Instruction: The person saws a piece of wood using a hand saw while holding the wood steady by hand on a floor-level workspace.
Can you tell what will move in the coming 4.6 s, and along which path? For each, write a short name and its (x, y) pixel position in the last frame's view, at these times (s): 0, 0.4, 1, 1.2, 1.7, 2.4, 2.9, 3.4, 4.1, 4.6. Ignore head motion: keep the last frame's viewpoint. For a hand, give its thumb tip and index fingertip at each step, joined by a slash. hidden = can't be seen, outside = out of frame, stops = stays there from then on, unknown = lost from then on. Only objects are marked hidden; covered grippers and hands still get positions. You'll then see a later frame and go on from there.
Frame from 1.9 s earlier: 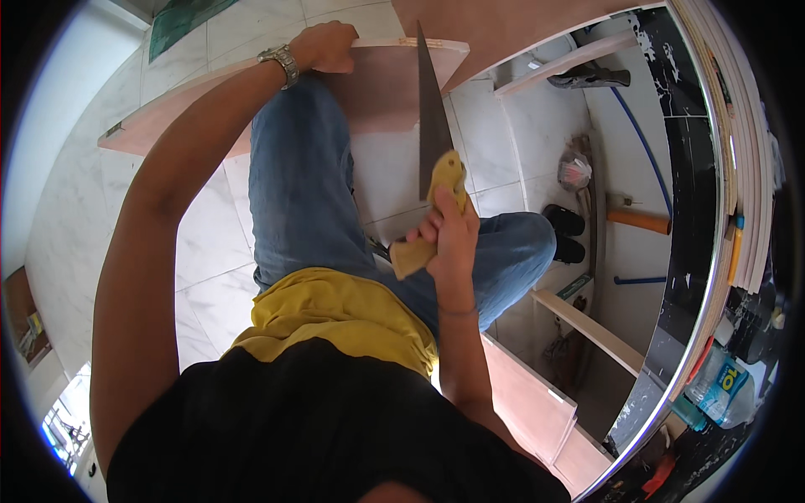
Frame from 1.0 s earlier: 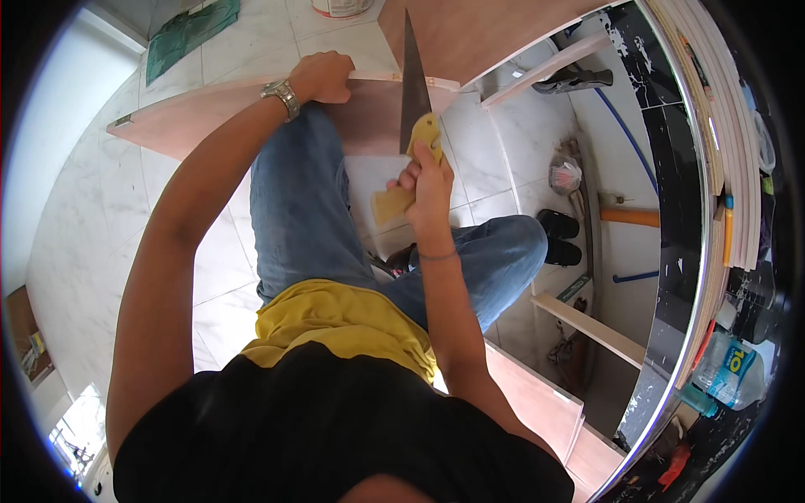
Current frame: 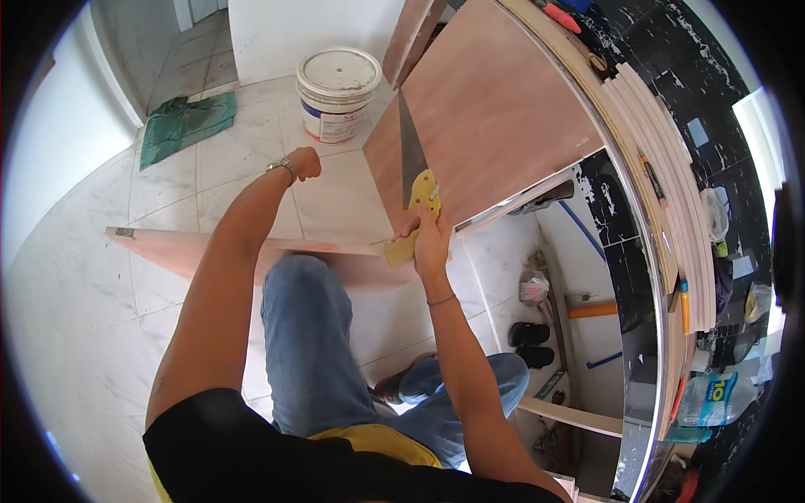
hand saw with yellow handle: (418, 176) (414, 188) (418, 185) (411, 171) (431, 326) (424, 320) (419, 273) (420, 252) (424, 284) (425, 298)
plywood panel with hinge: (264, 258) (264, 258) (264, 258) (284, 246) (291, 267) (292, 270) (293, 272) stops
left hand: (319, 176)/(315, 178) (339, 111)/(342, 93) (326, 147)/(328, 143) (338, 251)/(338, 240) (333, 255)/(327, 237) (344, 256)/(338, 234) (347, 254)/(346, 230) (352, 256)/(349, 232) stops
right hand: (424, 206)/(417, 208) (424, 221)/(417, 219) (416, 205)/(408, 202) (416, 200)/(410, 199) (437, 349)/(429, 351) (430, 346)/(426, 346) (423, 299)/(419, 302) (421, 274)/(417, 277) (426, 309)/(422, 312) (425, 316)/(422, 320)

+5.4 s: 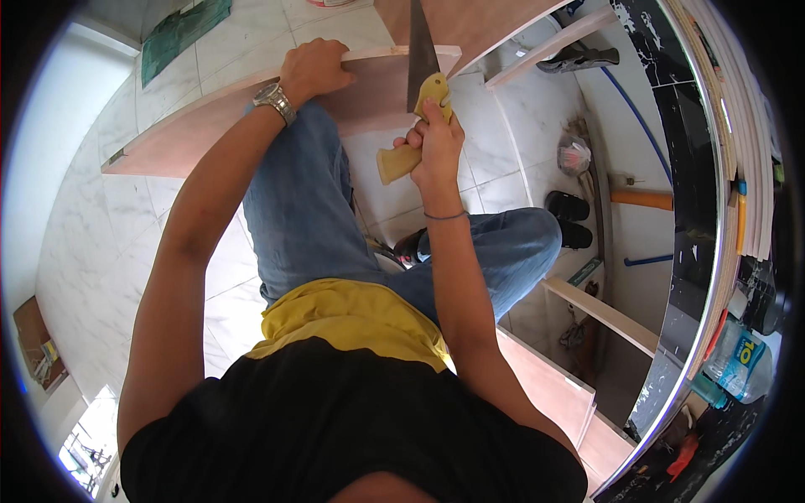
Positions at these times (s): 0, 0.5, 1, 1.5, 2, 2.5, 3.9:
hand saw with yellow handle: (425, 78) (421, 93) (420, 115) (428, 141) (483, 126) (431, 183) (423, 147)
right hand: (428, 109)/(426, 117) (425, 124)/(422, 130) (424, 142)/(421, 149) (427, 163)/(423, 168) (489, 157)/(477, 161) (440, 213)/(433, 216) (431, 168)/(427, 177)

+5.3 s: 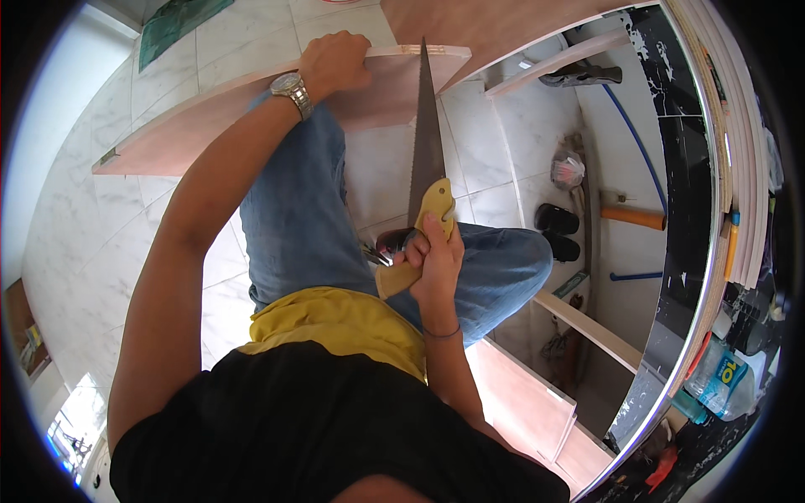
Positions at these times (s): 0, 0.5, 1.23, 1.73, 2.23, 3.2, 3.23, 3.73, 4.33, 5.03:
hand saw with yellow handle: (429, 181) (425, 109) (430, 83) (431, 74) (423, 64) (424, 135) (423, 145) (428, 111) (426, 115) (434, 70)
right hand: (431, 206)/(426, 210) (424, 140)/(423, 144) (426, 107)/(420, 113) (427, 92)/(423, 100) (421, 81)/(419, 85) (425, 152)/(422, 160) (424, 162)/(421, 171) (426, 139)/(423, 142) (425, 144)/(423, 153) (432, 90)/(428, 100)

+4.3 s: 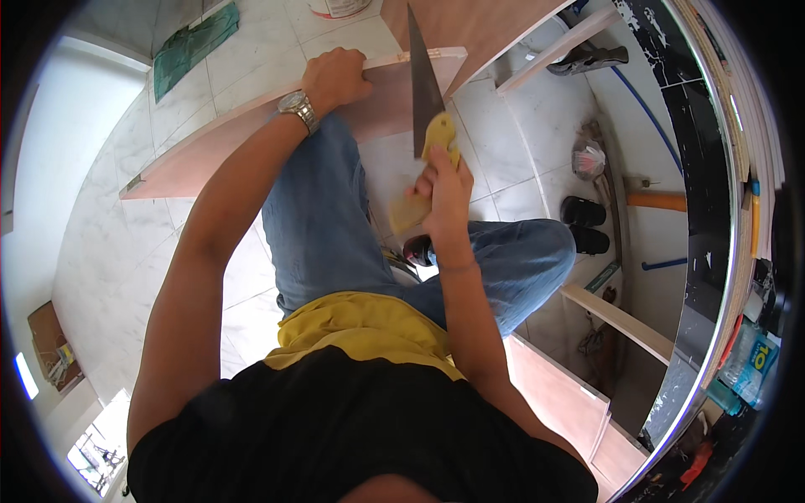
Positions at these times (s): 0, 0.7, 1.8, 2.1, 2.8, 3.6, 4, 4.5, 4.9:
hand saw with yellow handle: (431, 117) (433, 72) (431, 146) (425, 78) (429, 101) (439, 155) (440, 173) (435, 167) (425, 127)
right hand: (434, 145)/(434, 154) (434, 91)/(432, 102) (433, 180)/(432, 186) (428, 100)/(428, 106) (433, 126)/(430, 135) (445, 189)/(442, 195) (445, 204)/(441, 212) (437, 196)/(434, 206) (427, 157)/(424, 166)

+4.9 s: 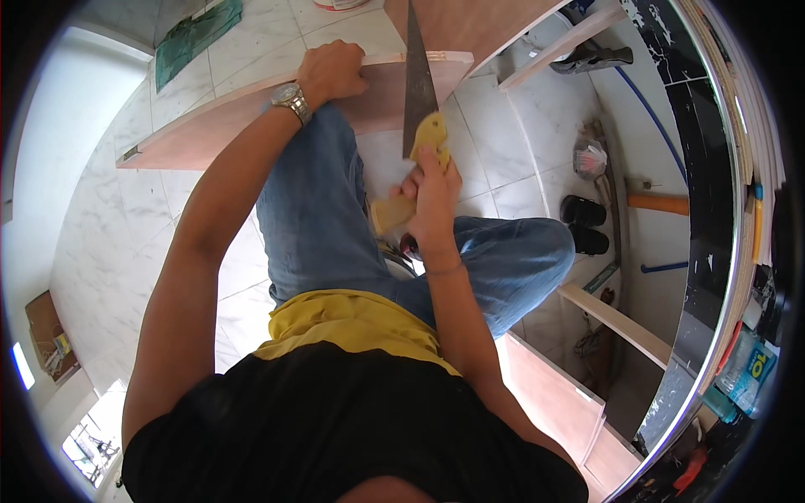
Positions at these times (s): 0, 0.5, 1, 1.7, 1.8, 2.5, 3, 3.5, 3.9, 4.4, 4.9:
hand saw with yellow handle: (423, 116) (428, 86) (435, 98) (433, 111) (440, 144) (437, 145) (439, 147) (441, 157) (436, 122) (438, 163) (432, 155)
left hand: (356, 81)/(349, 70) (359, 78)/(350, 65) (364, 80)/(354, 65) (359, 76)/(351, 64) (357, 77)/(349, 66) (362, 81)/(353, 67) (357, 78)/(352, 67) (361, 79)/(352, 69) (364, 75)/(359, 67) (380, 75)/(374, 50) (381, 74)/(377, 55)
right hand: (424, 146)/(421, 156) (435, 114)/(431, 123) (441, 123)/(438, 131) (441, 141)/(436, 150) (447, 169)/(442, 177) (445, 171)/(442, 181) (448, 182)/(444, 191) (445, 183)/(444, 191) (446, 153)/(441, 162) (435, 234)/(448, 182) (440, 231)/(441, 171)

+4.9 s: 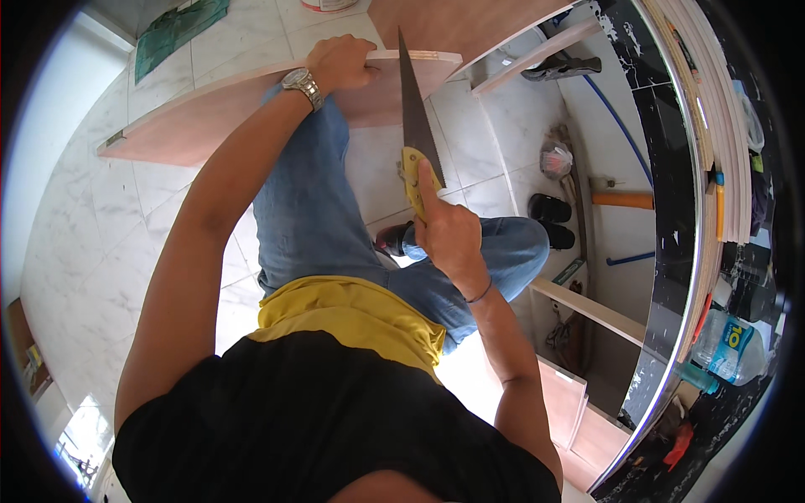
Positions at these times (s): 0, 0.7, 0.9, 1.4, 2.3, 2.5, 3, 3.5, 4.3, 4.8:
hand saw with yellow handle: (419, 148) (411, 123) (408, 124) (406, 131) (400, 113) (404, 107) (420, 175) (421, 107) (414, 123) (411, 101)
left hand: (370, 73)/(367, 55) (368, 74)/(369, 57) (367, 72)/(368, 53) (355, 74)/(358, 57) (339, 80)/(367, 57) (349, 78)/(376, 56) (346, 79)/(372, 59) (349, 77)/(375, 61) (348, 76)/(374, 55) (356, 76)/(379, 60)
right hand: (424, 221)/(428, 163) (416, 193)/(419, 133) (410, 196)/(415, 135) (405, 202)/(413, 143) (403, 181)/(407, 123) (406, 173)/(410, 117) (425, 239)/(427, 174) (424, 179)/(426, 122) (422, 186)/(421, 130) (413, 167)/(416, 107)

